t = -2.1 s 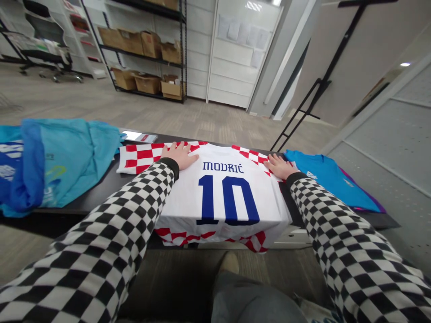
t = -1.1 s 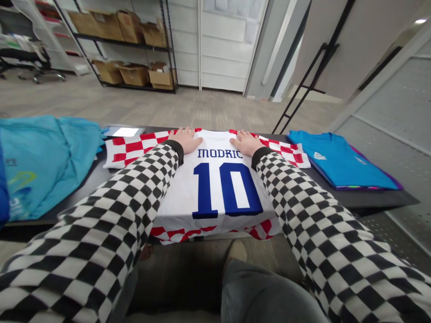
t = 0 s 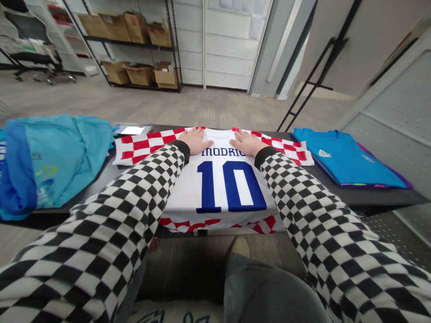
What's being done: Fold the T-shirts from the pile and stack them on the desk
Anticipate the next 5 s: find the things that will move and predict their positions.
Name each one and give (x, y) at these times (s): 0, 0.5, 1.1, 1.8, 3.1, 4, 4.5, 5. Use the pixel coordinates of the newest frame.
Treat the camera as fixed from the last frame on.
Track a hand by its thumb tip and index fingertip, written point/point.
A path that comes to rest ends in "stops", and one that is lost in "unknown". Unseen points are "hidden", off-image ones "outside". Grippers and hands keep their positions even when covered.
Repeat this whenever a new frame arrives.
left hand: (214, 141)/(206, 129) (213, 141)/(206, 129) (168, 203)/(179, 183) (161, 225)/(159, 208) (151, 209)/(155, 211) (155, 207)/(156, 206) (168, 218)/(165, 223) (169, 214)/(172, 216)
right hand: (230, 141)/(233, 133) (232, 142)/(236, 136) (234, 140)/(236, 137) (262, 118)/(259, 110) unknown

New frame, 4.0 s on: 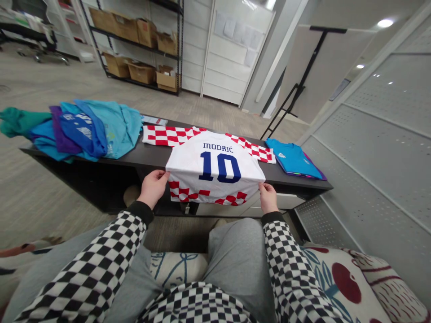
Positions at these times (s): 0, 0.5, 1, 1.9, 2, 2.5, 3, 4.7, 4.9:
left hand: (170, 172)/(168, 175) (174, 186)/(171, 190) (176, 182)/(176, 186) (175, 182)/(175, 188) (175, 183)/(175, 188) (175, 186)/(176, 187) (173, 189)/(173, 184) (179, 123)/(179, 122) (209, 129)/(207, 129)

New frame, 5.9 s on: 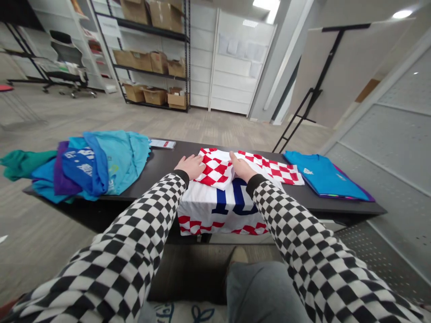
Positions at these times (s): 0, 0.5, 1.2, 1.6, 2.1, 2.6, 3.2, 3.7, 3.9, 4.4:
left hand: (204, 165)/(205, 158) (204, 157)/(203, 147) (207, 153)/(209, 152) (202, 152)/(202, 149) (192, 195)/(189, 198) (201, 210)/(207, 194) (198, 208)/(197, 212) (190, 204)/(187, 211) (195, 208)/(187, 218) (203, 211)/(200, 221)
right hand: (223, 160)/(227, 169) (232, 161)/(235, 165) (245, 161)/(246, 159) (242, 166)/(242, 165) stops

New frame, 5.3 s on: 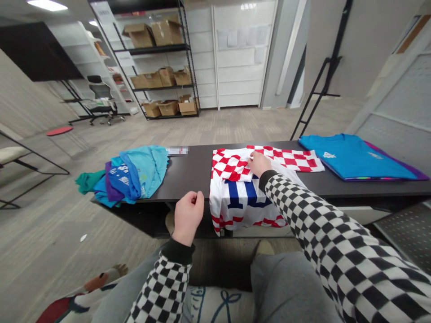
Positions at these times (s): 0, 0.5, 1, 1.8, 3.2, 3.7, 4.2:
left hand: (203, 190)/(205, 200) (218, 168)/(221, 163) (219, 169)/(221, 163) stops
right hand: (250, 158)/(250, 157) (220, 196)/(223, 204) (217, 200)/(219, 202) (212, 201)/(213, 203) (220, 198)/(219, 191) (226, 198)/(224, 201) (225, 200)/(223, 202)

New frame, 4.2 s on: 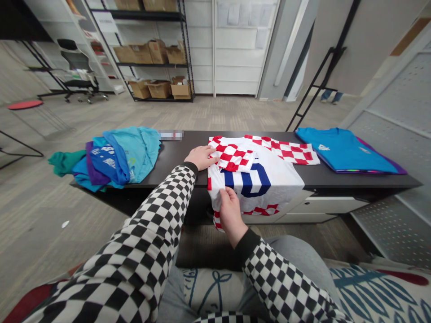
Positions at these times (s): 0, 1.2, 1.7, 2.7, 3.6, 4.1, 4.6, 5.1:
left hand: (219, 158)/(217, 151) (217, 158)/(217, 151) (218, 160)/(216, 150) (213, 141)/(215, 137) (212, 140)/(211, 140) (205, 139)/(206, 134) (215, 172)/(220, 166) (219, 165)/(220, 157)
right hand: (221, 188)/(219, 190) (222, 192)/(221, 194) (225, 196)/(225, 200) (258, 150)/(258, 154) (257, 149)/(256, 143) (254, 149)/(256, 143) (255, 148)/(255, 141) (249, 168)/(246, 168)

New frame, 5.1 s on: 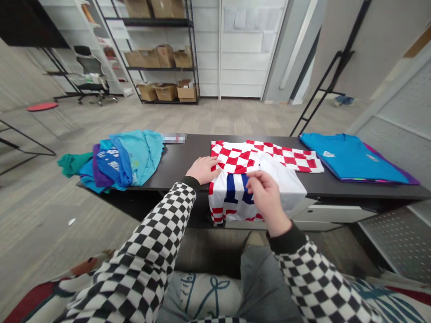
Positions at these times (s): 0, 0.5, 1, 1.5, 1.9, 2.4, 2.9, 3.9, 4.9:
left hand: (218, 171)/(220, 163) (219, 171)/(218, 164) (219, 170)/(217, 161) (216, 167)/(216, 160) (217, 167)/(215, 159) (216, 166)/(214, 159) (216, 169)/(216, 160) (253, 171)/(253, 170) (250, 161)/(248, 153)
right hand: (247, 176)/(244, 175) (215, 195)/(216, 202) (222, 197)/(222, 202) (221, 201)/(222, 207) (221, 206)/(223, 212) (255, 218)/(258, 226) (275, 200)/(275, 208) (298, 163)/(301, 163) (304, 163)/(315, 165)

